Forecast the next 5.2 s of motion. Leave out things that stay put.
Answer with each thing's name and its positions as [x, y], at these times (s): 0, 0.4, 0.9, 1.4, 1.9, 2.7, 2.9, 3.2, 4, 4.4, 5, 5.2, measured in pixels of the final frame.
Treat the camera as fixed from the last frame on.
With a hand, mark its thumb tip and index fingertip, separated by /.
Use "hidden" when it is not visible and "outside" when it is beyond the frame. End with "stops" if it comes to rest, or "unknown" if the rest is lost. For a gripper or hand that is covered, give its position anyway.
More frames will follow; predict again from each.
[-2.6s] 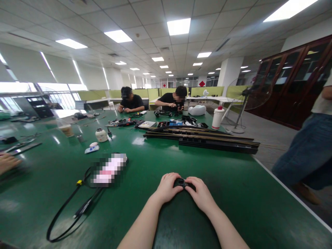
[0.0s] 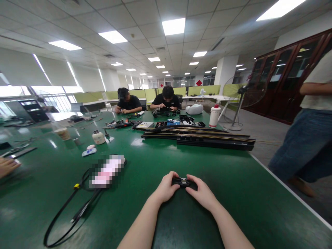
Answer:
tiny silver metal piece: [184, 181] [184, 181] [185, 180] [185, 179] [195, 170] [198, 169] [199, 168] [197, 169] [188, 177] [184, 181] stops
right hand: [189, 188]/[186, 176] [188, 187]/[186, 176] [185, 186]/[183, 180] [188, 179]/[187, 175] [197, 172]/[197, 169] [200, 169]/[198, 169] [201, 169]/[198, 168] [200, 170]/[198, 168] [184, 186]/[181, 182] [185, 188]/[182, 178] [193, 188]/[185, 176] [193, 186]/[185, 176]

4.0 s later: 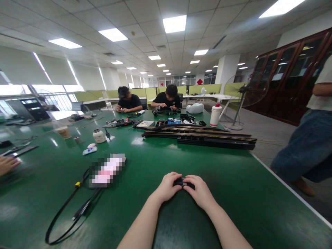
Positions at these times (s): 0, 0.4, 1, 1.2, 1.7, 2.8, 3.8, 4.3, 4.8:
right hand: [185, 186]/[182, 182] [187, 188]/[184, 177] [195, 187]/[186, 176] [195, 186]/[186, 176] [195, 186]/[187, 177] [195, 184]/[187, 177] [185, 185]/[183, 182] [187, 186]/[185, 182] [193, 176]/[193, 172]

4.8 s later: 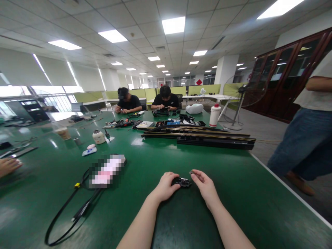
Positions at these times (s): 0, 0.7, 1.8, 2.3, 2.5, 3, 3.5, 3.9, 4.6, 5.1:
tiny silver metal piece: [190, 172] [198, 168] [196, 169] [184, 178] [184, 178] stops
right hand: [191, 175]/[191, 171] [199, 169]/[199, 167] [197, 170]/[198, 167] [186, 180]/[184, 175] [184, 185]/[182, 181] [186, 188]/[182, 179] [188, 188]/[183, 176] stops

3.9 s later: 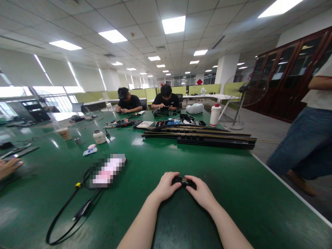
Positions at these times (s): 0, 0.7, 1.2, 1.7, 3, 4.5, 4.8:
tiny silver metal piece: [185, 181] [184, 181] [184, 181] [184, 181] [193, 171] [198, 168] [195, 168]
right hand: [188, 186]/[184, 177] [188, 186]/[184, 177] [188, 188]/[184, 176] [193, 186]/[185, 176] [193, 173]/[193, 170] [199, 168]/[199, 166] [196, 169]/[196, 167]

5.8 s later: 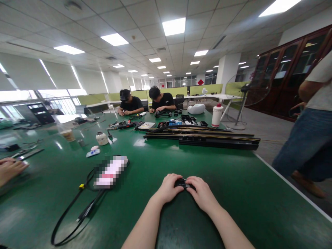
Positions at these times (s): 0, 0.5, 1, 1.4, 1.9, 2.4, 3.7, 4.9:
tiny silver metal piece: [187, 180] [188, 181] [187, 181] [187, 181] [187, 181] [186, 180] hidden [198, 171]
right hand: [188, 187]/[184, 184] [196, 189]/[190, 174] [198, 189]/[189, 177] [196, 187]/[188, 177] [194, 182]/[189, 178] [192, 179]/[188, 178] [189, 184]/[187, 181] [199, 173]/[199, 170]

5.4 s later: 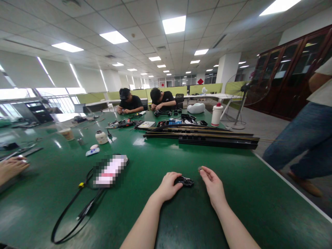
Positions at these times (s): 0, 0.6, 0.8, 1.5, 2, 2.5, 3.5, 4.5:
tiny silver metal piece: [200, 169] [200, 168] [199, 168] [188, 175] [185, 178] stops
right hand: [200, 170]/[201, 168] [201, 169]/[201, 167] [200, 170]/[199, 167] [190, 178]/[189, 173] [187, 182]/[184, 179] [187, 183]/[184, 180] [192, 188]/[187, 175] unknown

